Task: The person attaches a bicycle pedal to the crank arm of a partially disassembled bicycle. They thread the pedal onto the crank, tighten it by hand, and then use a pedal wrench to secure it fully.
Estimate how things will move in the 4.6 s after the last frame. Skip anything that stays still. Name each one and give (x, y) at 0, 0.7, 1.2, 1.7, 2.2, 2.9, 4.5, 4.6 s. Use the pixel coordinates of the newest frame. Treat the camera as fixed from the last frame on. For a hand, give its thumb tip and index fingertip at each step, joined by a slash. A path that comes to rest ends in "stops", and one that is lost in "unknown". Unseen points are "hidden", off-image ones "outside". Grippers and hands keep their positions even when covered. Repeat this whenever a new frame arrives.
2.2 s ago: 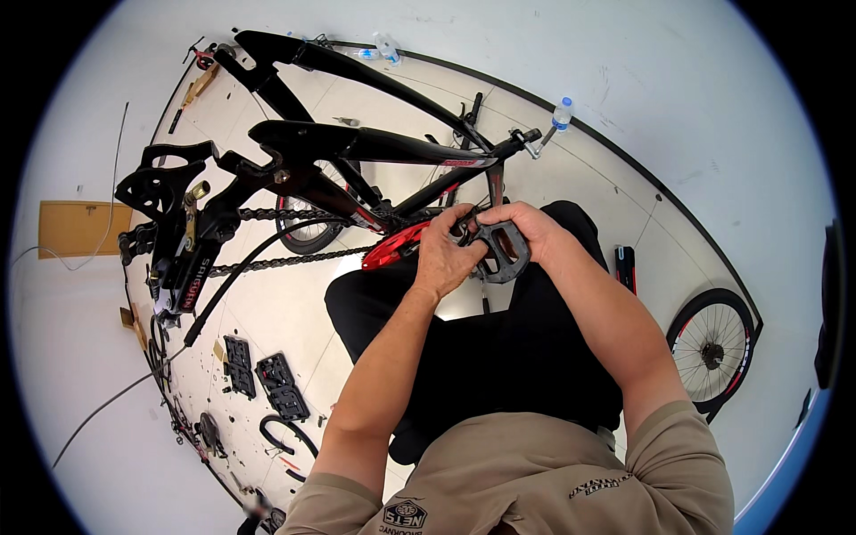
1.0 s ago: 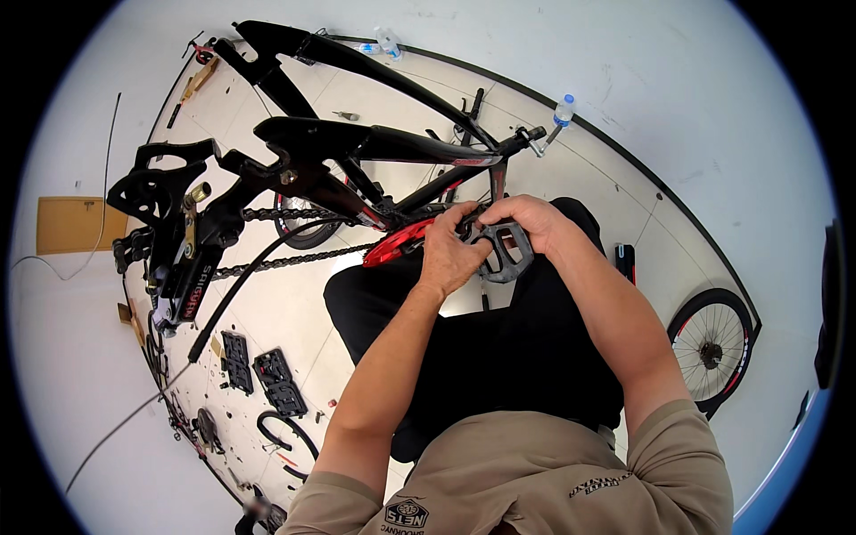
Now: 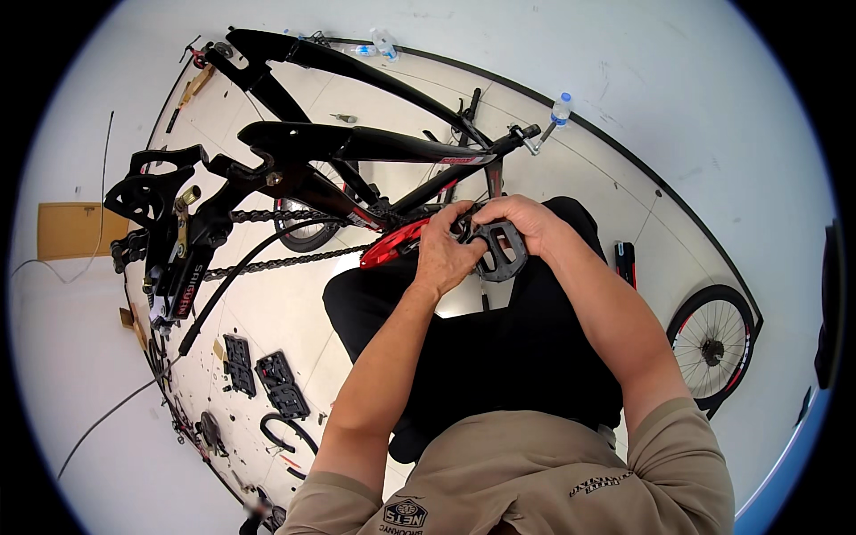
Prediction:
left hand: (480, 241)/(470, 206) (482, 238)/(470, 205) (457, 246)/(456, 209) (483, 245)/(466, 235) (481, 241)/(470, 235) stops

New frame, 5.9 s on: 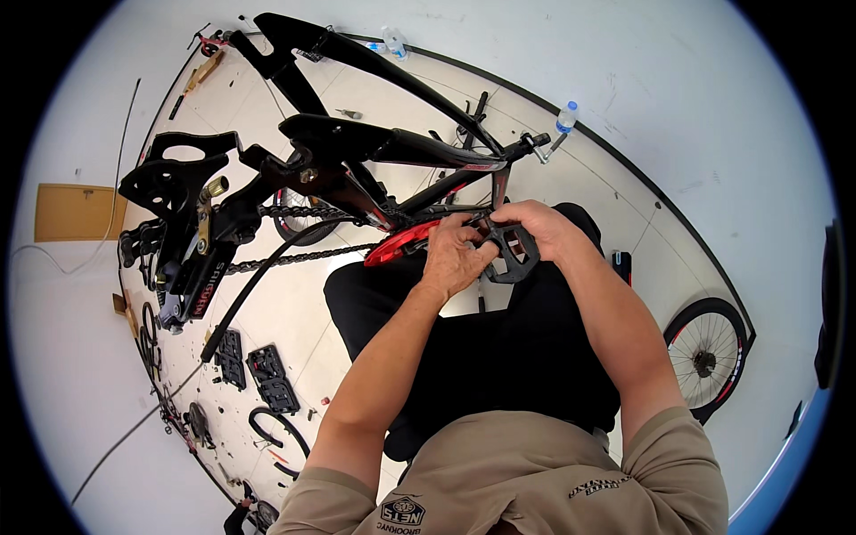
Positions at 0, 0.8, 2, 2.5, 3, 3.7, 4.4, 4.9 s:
black bicycle frame with red chainring: (373, 186) (388, 175) (420, 158) (418, 159) (417, 156) stops
left hand: (486, 248)/(480, 240) (491, 249)/(482, 243) (501, 241)/(497, 236) stops
right hand: (493, 217)/(489, 223) (489, 220)/(490, 221) (507, 211)/(499, 221) (506, 215)/(500, 222) (501, 214)/(500, 217) (504, 211)/(498, 221) (503, 212)/(501, 216) (497, 218)/(506, 220)

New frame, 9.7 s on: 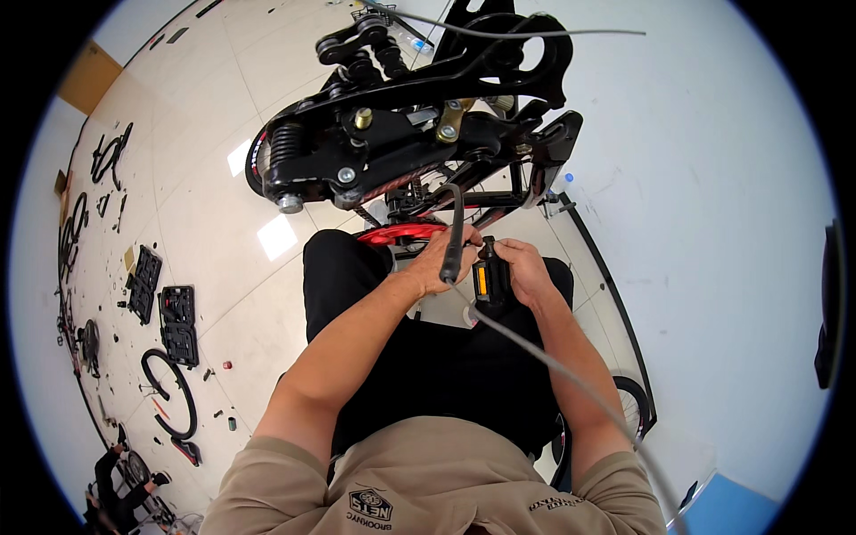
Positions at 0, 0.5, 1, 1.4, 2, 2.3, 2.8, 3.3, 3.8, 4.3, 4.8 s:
black bicycle pedal: (490, 280) (486, 278) (491, 277) (491, 278) (491, 274) (490, 275) (492, 273) (493, 271) (489, 277) (469, 254) (469, 261)
black bicycle frame with red chainring: (436, 166) (428, 164) (422, 161) (417, 158) (423, 153) (422, 155) (427, 157) (430, 156) (415, 168) (407, 134) (403, 137)
left hand: (470, 252)/(473, 242) (459, 248)/(474, 228) (463, 247)/(478, 226) (466, 240)/(477, 229) (465, 238)/(476, 227) (468, 239)/(479, 228) (468, 238)/(479, 228) (469, 237)/(479, 224) (475, 244)/(481, 230) (461, 220)/(473, 215) (457, 222)/(469, 214)
right hand: (495, 243)/(487, 249) (486, 248)/(487, 251) (492, 240)/(475, 240) (486, 239)/(482, 252) (490, 235)/(477, 243) (482, 242)/(486, 247) (491, 237)/(478, 241) (477, 253)/(480, 250) (483, 272)/(486, 249) (485, 245)/(482, 236) (473, 230)/(473, 234)

